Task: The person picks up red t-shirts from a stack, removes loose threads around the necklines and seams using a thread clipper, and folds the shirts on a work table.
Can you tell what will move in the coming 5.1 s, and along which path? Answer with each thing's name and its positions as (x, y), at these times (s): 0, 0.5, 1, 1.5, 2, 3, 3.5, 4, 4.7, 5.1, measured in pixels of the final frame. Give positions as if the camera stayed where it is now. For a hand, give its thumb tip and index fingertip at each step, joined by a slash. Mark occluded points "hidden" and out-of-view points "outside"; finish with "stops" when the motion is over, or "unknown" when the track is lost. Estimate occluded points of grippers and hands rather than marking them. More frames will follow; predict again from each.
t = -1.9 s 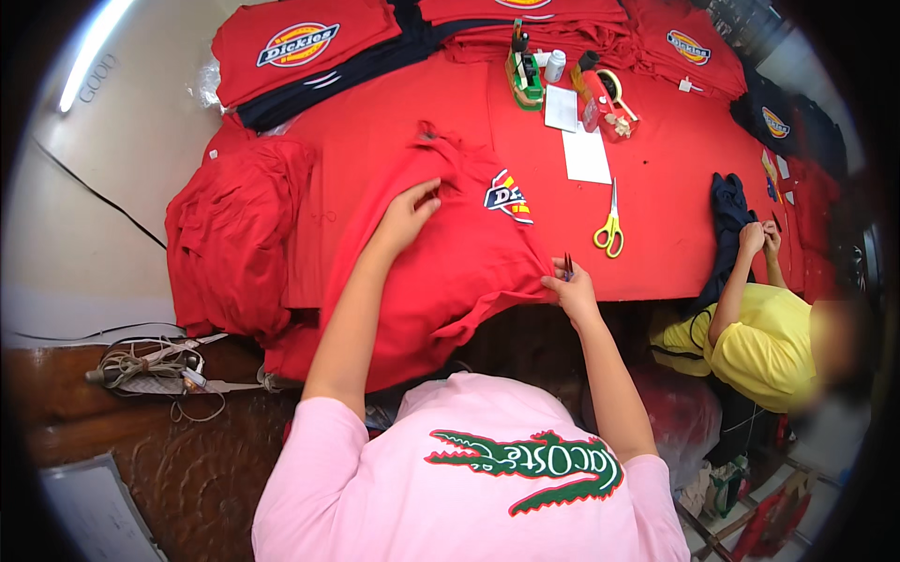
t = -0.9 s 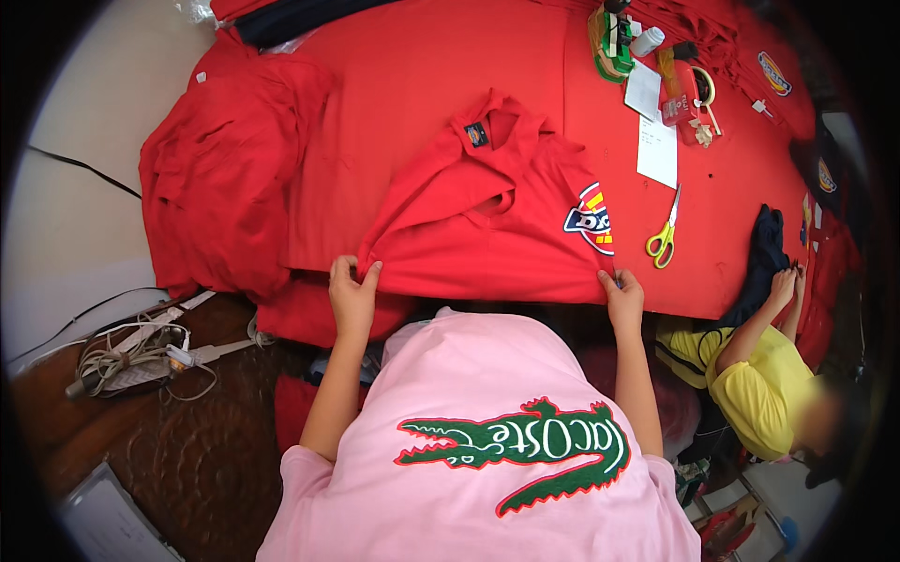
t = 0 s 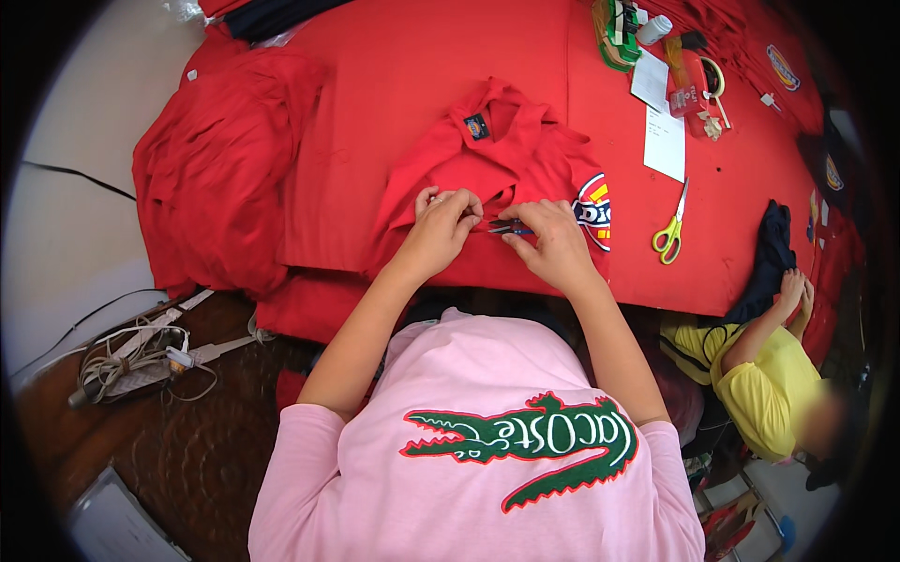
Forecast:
red sleeveless Dickies shirt: (492, 190) (490, 193) (494, 195) (495, 194) (494, 192) (491, 229) (540, 432) outside (581, 485) (598, 507)
blue thread clipper: (512, 226) (502, 231) (504, 231) (525, 254) (528, 255) (654, 220) stops
left hand: (474, 221)/(474, 214) (468, 220)/(469, 216) (471, 227)/(473, 219) (475, 250)/(471, 254) (480, 254)/(471, 260) (384, 303)/(392, 300) (253, 464)/(265, 447) (398, 551)/(395, 538) (399, 464)/(394, 459) (386, 511)/(379, 492)
right hand: (511, 239)/(509, 221) (506, 238)/(504, 225) (510, 237)/(508, 228) (511, 258)/(523, 249) (516, 255)/(527, 246) (580, 186)/(586, 178) (686, 378)/(701, 361) outside (664, 483)/(669, 475) (686, 489)/(687, 477)

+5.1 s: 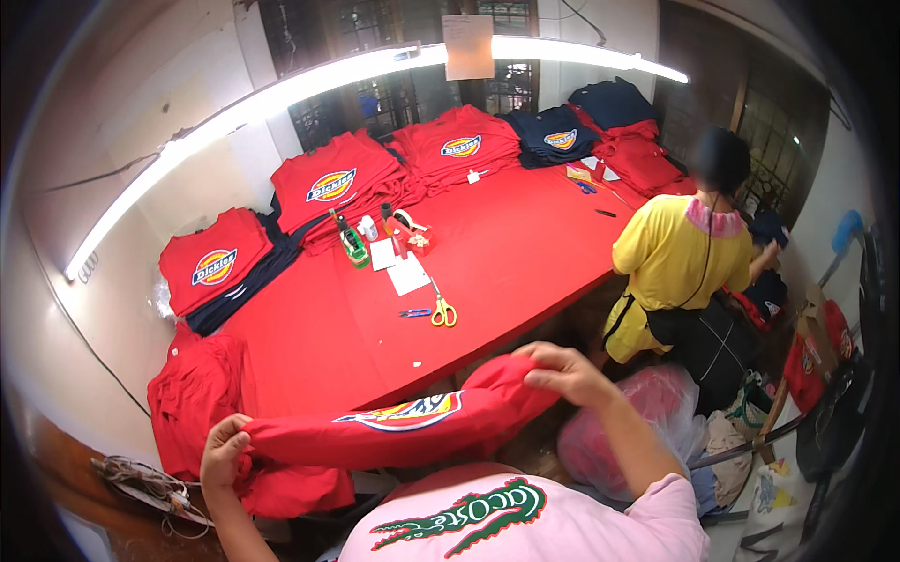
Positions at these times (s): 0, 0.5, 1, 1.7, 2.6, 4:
red sleeveless Dickies shirt: (405, 426) (412, 417) (388, 408) (382, 397) (429, 410) (298, 327)
left hand: (247, 435)/(250, 437) (230, 425)/(233, 426) (202, 431)/(209, 428) (256, 531)/(286, 517) (283, 423)/(338, 403) (176, 323)/(221, 305)
right hand: (528, 376)/(523, 373) (654, 321)/(608, 301) (589, 315)/(555, 265) (620, 364)/(546, 347) (525, 355)/(506, 362) (364, 217)/(346, 240)

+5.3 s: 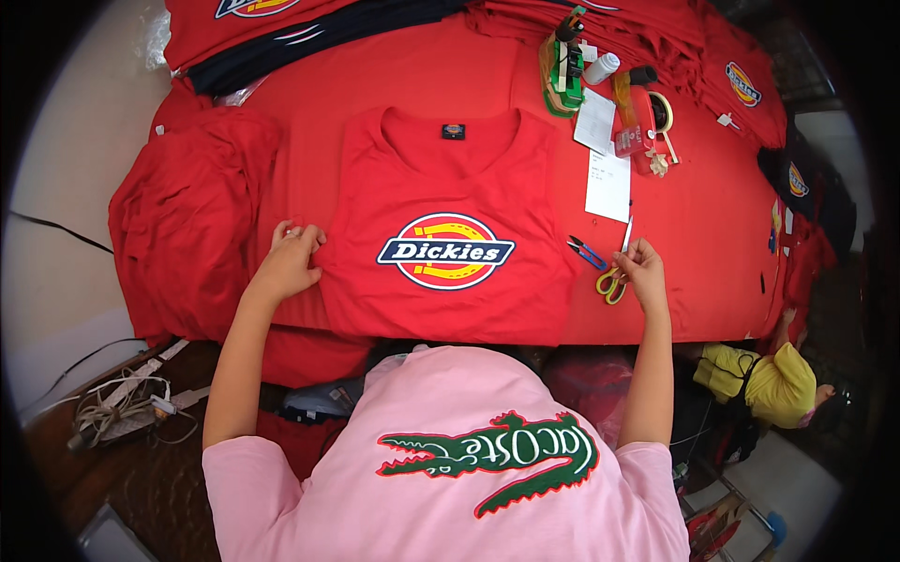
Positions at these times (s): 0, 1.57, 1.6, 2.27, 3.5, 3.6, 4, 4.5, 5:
red sleeveless Dickies shirt: (446, 236) (489, 235) (495, 239) (550, 157) hidden outside outside stops
left hand: (316, 272)/(318, 243) (265, 206)/(281, 221) (264, 196)/(281, 213) (393, 229)/(431, 218) unknown
right hand: (616, 252)/(628, 258) (632, 179)/(618, 177) (642, 158)/(624, 156) (845, 167)/(825, 114) unknown

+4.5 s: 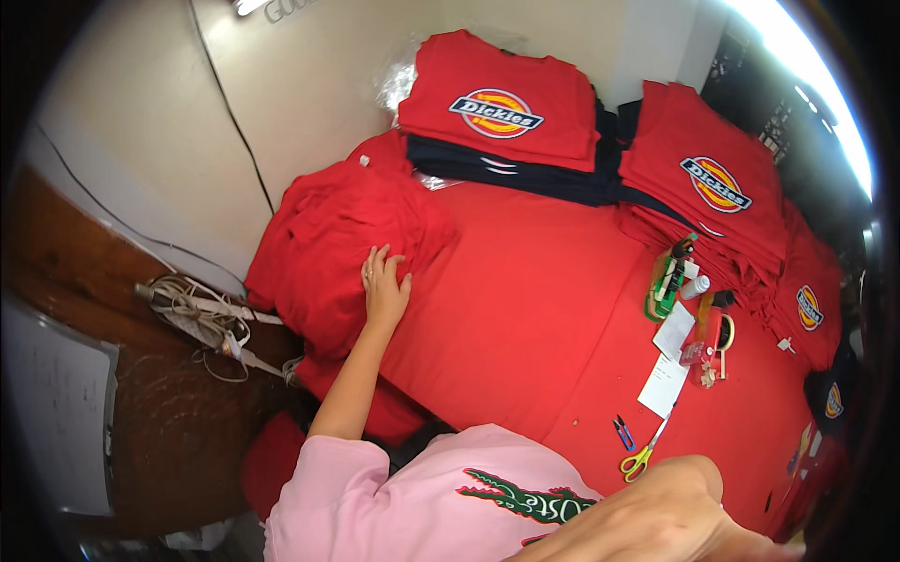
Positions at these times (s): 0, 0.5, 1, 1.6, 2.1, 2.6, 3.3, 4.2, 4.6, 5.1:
plain-looking red shirt: (345, 239) (351, 232) (336, 222) (470, 230) (547, 318) stops
left hand: (407, 279)/(399, 258) (387, 271)/(367, 232) (320, 246)/(317, 239) (492, 302)/(518, 260) (391, 479)/(544, 542) (334, 368)/(407, 452) (572, 341)/(578, 343) (432, 414)/(434, 383) (380, 437)/(380, 395) (387, 422)/(390, 430)

